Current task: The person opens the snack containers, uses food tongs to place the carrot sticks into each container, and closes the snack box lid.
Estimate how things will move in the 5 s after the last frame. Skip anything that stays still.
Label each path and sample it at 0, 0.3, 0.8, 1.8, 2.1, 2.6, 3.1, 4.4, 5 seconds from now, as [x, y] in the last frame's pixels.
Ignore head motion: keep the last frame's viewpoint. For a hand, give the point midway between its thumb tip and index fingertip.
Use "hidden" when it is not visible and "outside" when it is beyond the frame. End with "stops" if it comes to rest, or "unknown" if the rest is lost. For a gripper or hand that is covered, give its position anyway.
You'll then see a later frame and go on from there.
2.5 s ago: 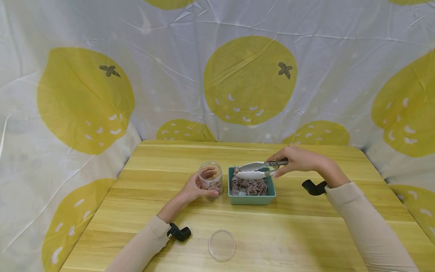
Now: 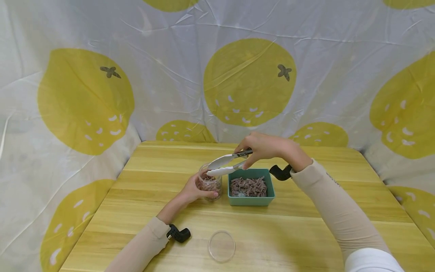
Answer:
metal tongs with white tips: [235, 161] [235, 160] [255, 162] [260, 180] [258, 182] [257, 180] [257, 179] [263, 174] [265, 169]
bunch of purple snack sticks: hidden hidden hidden hidden hidden [242, 183] [237, 182] [237, 176] [236, 170]
right hand: [233, 163] [235, 161] [255, 163] [258, 180] [256, 182] [255, 181] [254, 180] [262, 175] [264, 169]

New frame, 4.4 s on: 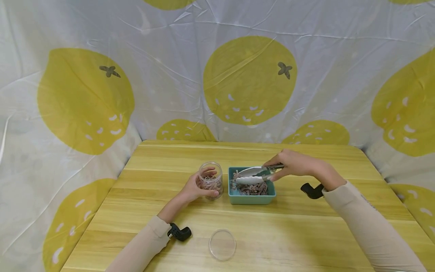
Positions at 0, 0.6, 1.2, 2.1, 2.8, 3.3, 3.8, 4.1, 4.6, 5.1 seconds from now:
metal tongs with white tips: [264, 173] [265, 168] [256, 162] [237, 162] [236, 163] [249, 161] [265, 169] [268, 174] [268, 178] [266, 177]
bunch of purple snack sticks: [237, 175] [236, 169] [226, 165] [207, 167] hidden hidden hidden hidden hidden hidden
right hand: [262, 174] [264, 168] [256, 162] [236, 164] [235, 164] [249, 162] [265, 169] [268, 174] [267, 179] [265, 179]

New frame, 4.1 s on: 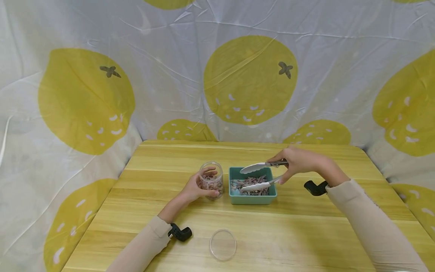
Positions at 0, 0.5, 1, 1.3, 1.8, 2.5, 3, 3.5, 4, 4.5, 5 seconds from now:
metal tongs with white tips: [268, 174] [268, 178] [267, 177] [266, 178] [267, 176] [270, 171] [272, 167] [270, 159] [254, 155] [240, 160] [237, 162]
bunch of purple snack sticks: hidden hidden [248, 183] [241, 184] [240, 182] [241, 176] [240, 171] [236, 162] [220, 160] [208, 167] [209, 175]
right hand: [268, 174] [267, 179] [266, 179] [265, 179] [266, 177] [270, 172] [272, 168] [270, 159] [255, 155] [239, 161] [236, 163]

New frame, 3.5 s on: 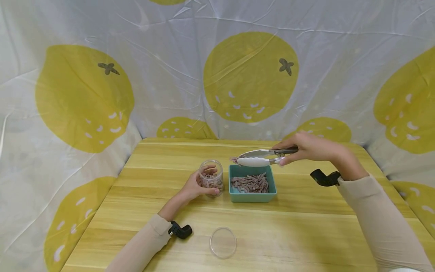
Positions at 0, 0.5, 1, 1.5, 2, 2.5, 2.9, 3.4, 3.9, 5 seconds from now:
metal tongs with white tips: [270, 157] [255, 153] [240, 158] [237, 160] [239, 158] [258, 163] [262, 173] [260, 179] stops
bunch of purple snack sticks: [236, 160] [220, 158] [208, 165] [209, 173] hidden hidden hidden hidden hidden hidden
right hand: [271, 157] [255, 154] [239, 159] [236, 162] [239, 159] [257, 163] [262, 173] [258, 179] stops

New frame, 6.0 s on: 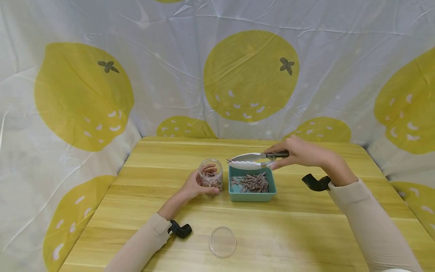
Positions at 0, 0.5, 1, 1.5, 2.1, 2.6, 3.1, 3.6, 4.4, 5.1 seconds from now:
metal tongs with white tips: [261, 160] [244, 159] [236, 160] [236, 160] [250, 158] [264, 165] [280, 169] [297, 172] [316, 186] [320, 190]
bunch of purple snack sticks: [230, 162] [213, 163] [209, 171] hidden hidden hidden hidden hidden hidden hidden
right hand: [262, 161] [244, 160] [236, 162] [236, 162] [245, 157] [258, 165] [273, 169] [291, 170] [310, 189] [314, 193]

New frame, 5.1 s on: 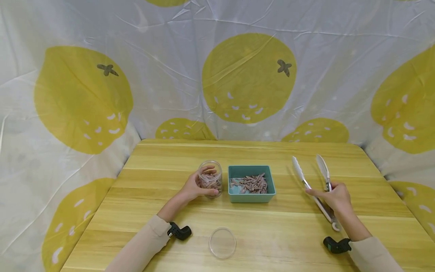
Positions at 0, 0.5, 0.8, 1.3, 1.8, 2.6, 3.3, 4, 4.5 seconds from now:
right hand: [313, 193] [317, 186] [319, 185] [316, 180] [290, 184] [237, 219] [219, 236] [218, 242] [217, 246]

